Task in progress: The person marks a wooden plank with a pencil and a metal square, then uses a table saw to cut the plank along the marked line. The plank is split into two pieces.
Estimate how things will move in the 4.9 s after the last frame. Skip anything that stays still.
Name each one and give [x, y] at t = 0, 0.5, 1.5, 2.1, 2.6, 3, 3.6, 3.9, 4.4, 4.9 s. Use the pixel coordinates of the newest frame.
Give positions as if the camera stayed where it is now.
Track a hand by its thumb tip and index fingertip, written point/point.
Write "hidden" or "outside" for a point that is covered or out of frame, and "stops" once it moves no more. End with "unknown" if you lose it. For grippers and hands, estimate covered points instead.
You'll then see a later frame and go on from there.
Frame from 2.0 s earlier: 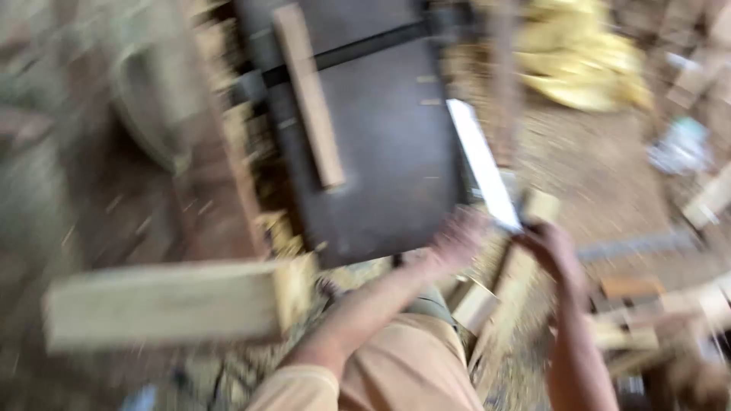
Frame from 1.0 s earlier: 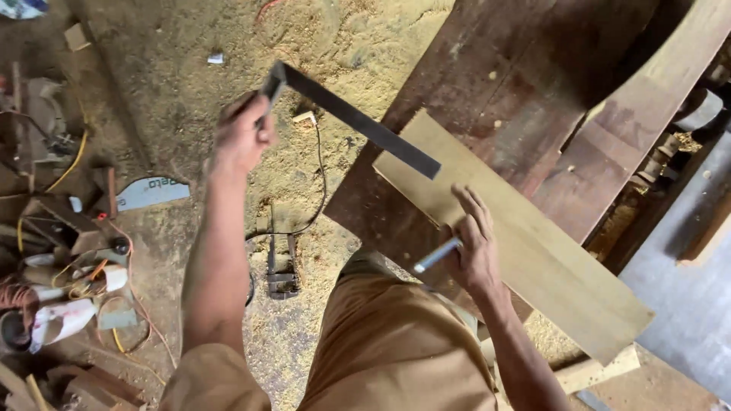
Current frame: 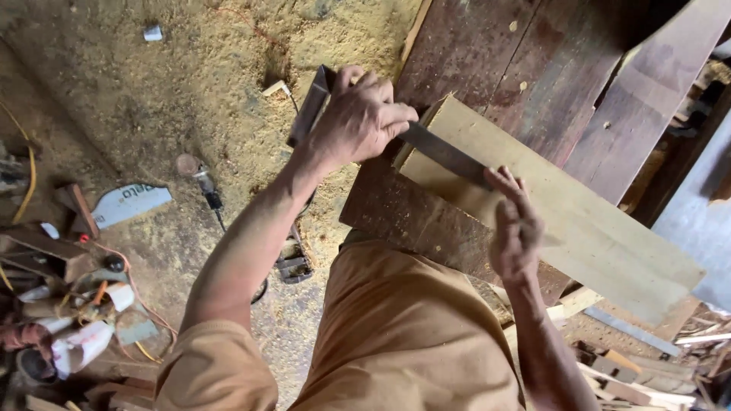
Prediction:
metal try square: [409, 131] [410, 134] [423, 141] stops
blue and yellow striped pencil: [500, 189] [547, 125] [586, 154] [624, 193] [581, 221] [577, 241] [603, 274] [578, 247] [608, 261] [565, 262]
left hand: [406, 119]/[401, 121] [406, 126]/[421, 118] [411, 134]/[421, 123] [410, 138]/[421, 122] [411, 137]/[419, 125] [414, 134]/[419, 126] [410, 135]/[420, 121] [410, 139]/[421, 122] [411, 137]/[421, 122] [409, 138]/[414, 126]
right hand: [506, 207]/[485, 178] [491, 120]/[449, 121] [526, 137]/[503, 151] [574, 230]/[599, 207] [564, 274]/[584, 209] [580, 266]/[588, 228] [596, 245]/[601, 255] [566, 239]/[574, 231] [590, 272]/[602, 231] [552, 237]/[552, 235]

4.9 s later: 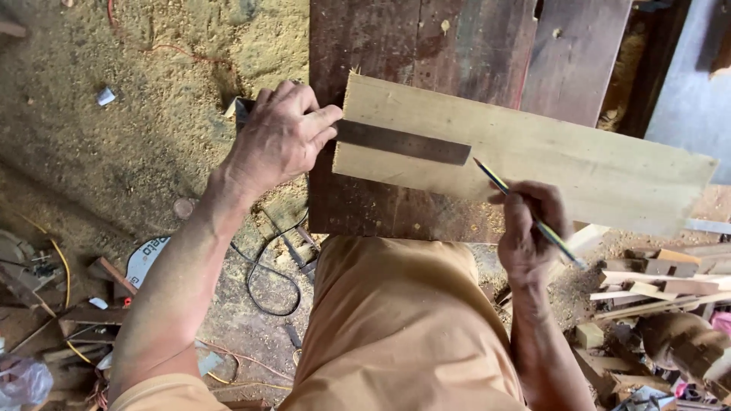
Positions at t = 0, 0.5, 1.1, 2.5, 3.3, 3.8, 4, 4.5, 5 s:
metal try square: [352, 132] [351, 132] [351, 141] [598, 195] [583, 188] [581, 189] [586, 191] [536, 186] [585, 192]
blue and yellow striped pencil: [529, 213] [507, 220] [560, 270] [724, 257] [717, 254] [709, 267] outside [526, 123] [670, 133]
left hand: [332, 132]/[333, 118] [334, 132]/[332, 117] [330, 139]/[340, 125] [568, 205]/[602, 190] [510, 216]/[504, 182] [503, 208]/[504, 180] [503, 209]/[502, 181] [507, 206]/[505, 178] [504, 210]/[500, 183]
right hand: [509, 190]/[509, 188] [492, 201]/[480, 191] [548, 242]/[527, 225] [692, 229]/[713, 240] [695, 211]/[713, 230] [708, 215]/[712, 224] outside/[700, 203] [494, 140]/[508, 154] [625, 106]/[599, 107]

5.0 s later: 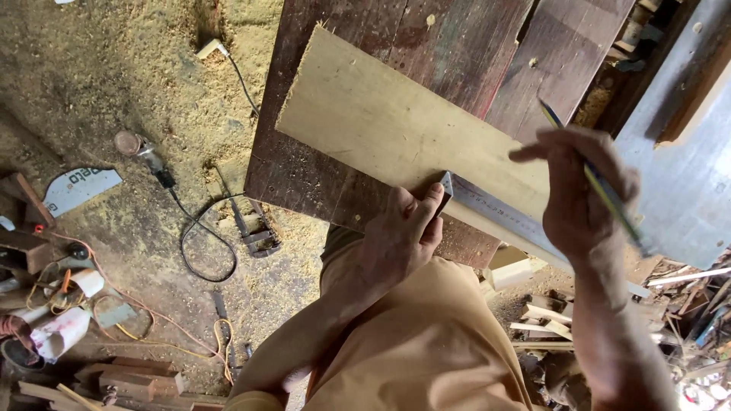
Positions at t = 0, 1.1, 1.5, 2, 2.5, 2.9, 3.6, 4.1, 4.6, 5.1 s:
metal try square: [514, 220] [307, 121] [311, 122] [312, 121] [312, 120] [314, 119] [317, 109] [310, 108] [317, 204] [246, 145]
blue and yellow striped pencil: [594, 177] [466, 221] [466, 217] [467, 216] [466, 216] [466, 214] [469, 156] [453, 157] [450, 237] [418, 258]
left hand: [439, 220]/[440, 191] [212, 116]/[213, 93] [216, 118]/[210, 84] [214, 114]/[211, 78] [215, 116]/[211, 78] [221, 102]/[222, 84] [225, 99]/[233, 77] [222, 113]/[226, 88] [237, 225]/[207, 198] [150, 161]/[159, 157]
right hand: [562, 141]/[541, 136] [454, 205]/[457, 215] [453, 204]/[457, 209] [453, 208]/[453, 198] [452, 207]/[452, 202] [455, 203]/[457, 209] [439, 141]/[417, 138] [417, 155]/[418, 162] [433, 226]/[439, 238] [368, 246]/[410, 246]

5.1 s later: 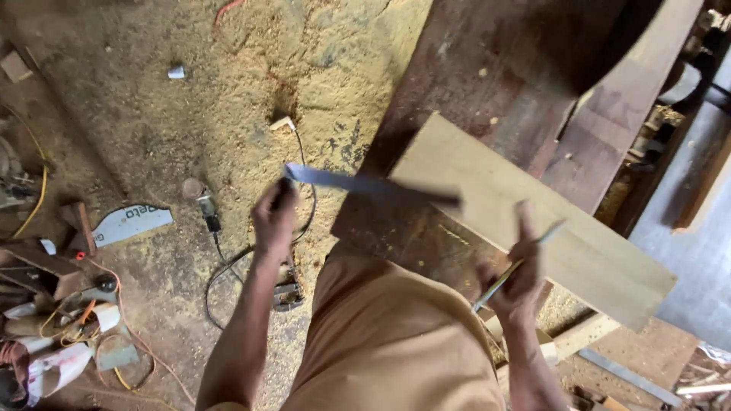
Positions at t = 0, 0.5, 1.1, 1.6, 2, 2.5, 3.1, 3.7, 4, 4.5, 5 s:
metal try square: [360, 185] [292, 116] [401, 153] [411, 148] [407, 173] [415, 170] [408, 160] [413, 162] [414, 165] [414, 162] [489, 181]
blue and yellow striped pencil: [516, 266] [310, 265] [486, 219] [484, 215] [473, 265] [511, 256] [517, 247] [477, 136] [475, 136] [476, 142] [484, 237]
left hand: [292, 187]/[294, 186] [247, 150]/[248, 145] [342, 142]/[341, 128] [373, 136]/[374, 99] [368, 159]/[376, 139] [371, 147]/[379, 132] [375, 147]/[384, 129] [374, 153]/[383, 131] [374, 150]/[381, 134] [375, 147]/[383, 129] [478, 152]/[494, 112]
right hand: [477, 254]/[507, 259] [276, 279]/[279, 267] [466, 199]/[475, 210] [470, 193]/[476, 205] [458, 233]/[457, 253] [493, 235]/[499, 243] [486, 206]/[487, 206] [473, 110]/[436, 103] [477, 114]/[439, 103] [475, 124]/[444, 107] [486, 214]/[490, 208]

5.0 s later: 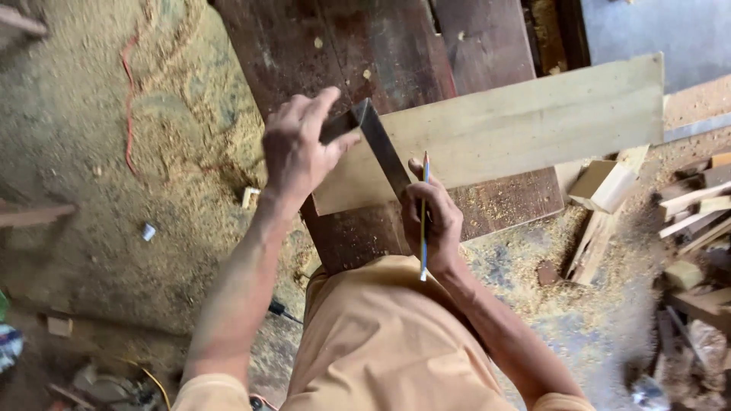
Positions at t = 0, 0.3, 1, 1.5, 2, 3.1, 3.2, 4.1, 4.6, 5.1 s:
pale wooden plank: [489, 135] [489, 135] [489, 135] [489, 135] [489, 135] [489, 135] [489, 135] [479, 141] [447, 208] [453, 213]
metal try square: [388, 160] [400, 176] [412, 180] [413, 178] [415, 177] [417, 176] [416, 177] [275, 247] [197, 329] [262, 301]
blue and yellow striped pencil: [425, 217] [425, 236] [459, 230] [480, 189] [456, 159] [450, 159] [465, 213] [678, 132] [582, 177] [487, 222]
left hand: [360, 138]/[337, 97] [374, 106]/[370, 76] [386, 113]/[384, 85] [390, 112]/[386, 85] [390, 115]/[385, 92] [393, 112]/[387, 91] [392, 113]/[385, 92] [276, 172]/[284, 159] [214, 246]/[234, 233] [189, 252]/[187, 247]
right hand: [411, 191]/[405, 191] [409, 224]/[411, 211] [445, 208]/[440, 200] [455, 163]/[458, 145] [437, 141]/[435, 125] [432, 154]/[421, 156] [440, 204]/[434, 206] [654, 105]/[660, 120] [574, 192]/[625, 164] [301, 248]/[307, 225]

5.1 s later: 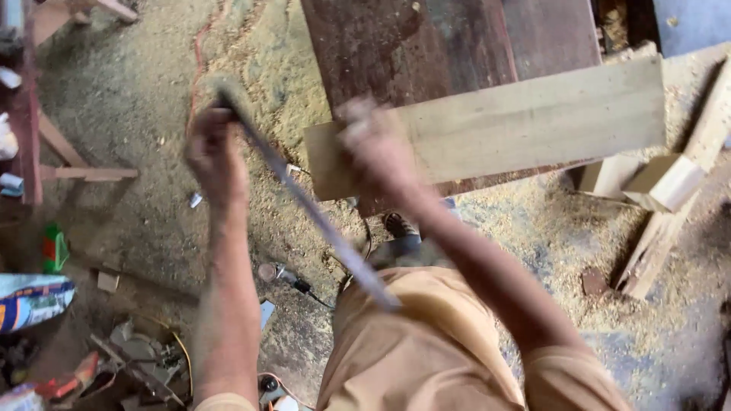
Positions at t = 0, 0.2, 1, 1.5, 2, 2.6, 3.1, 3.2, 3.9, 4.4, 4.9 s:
pale wooden plank: [489, 130] [489, 130] [489, 130] [489, 130] [489, 130] [489, 130] [488, 161] [490, 169] stops
metal try square: [292, 183] [387, 156] [403, 171] [401, 174] [402, 172] [397, 192] [393, 242] [397, 242] [412, 237] stops
blue and yellow striped pencil: [525, 129] [484, 146] [462, 166] [444, 150] [426, 172] [556, 158] [453, 135] [456, 145] [480, 282] [449, 264] [447, 262]
left hand: [232, 112]/[231, 109] [356, 95]/[346, 83] [388, 113]/[373, 98] [386, 114]/[370, 92] [389, 112]/[375, 92] [389, 184]/[361, 177] [390, 244]/[381, 241] [395, 246]/[385, 241] [410, 244]/[396, 237] stops
right hand: [334, 128]/[342, 117] [473, 125]/[482, 112] [417, 172]/[458, 165] [423, 131]/[418, 120] [410, 152]/[402, 145] [532, 134]/[534, 127] [428, 146]/[451, 134] [434, 154]/[454, 145] [467, 264]/[458, 251] [433, 245]/[428, 233] [433, 243]/[425, 229]

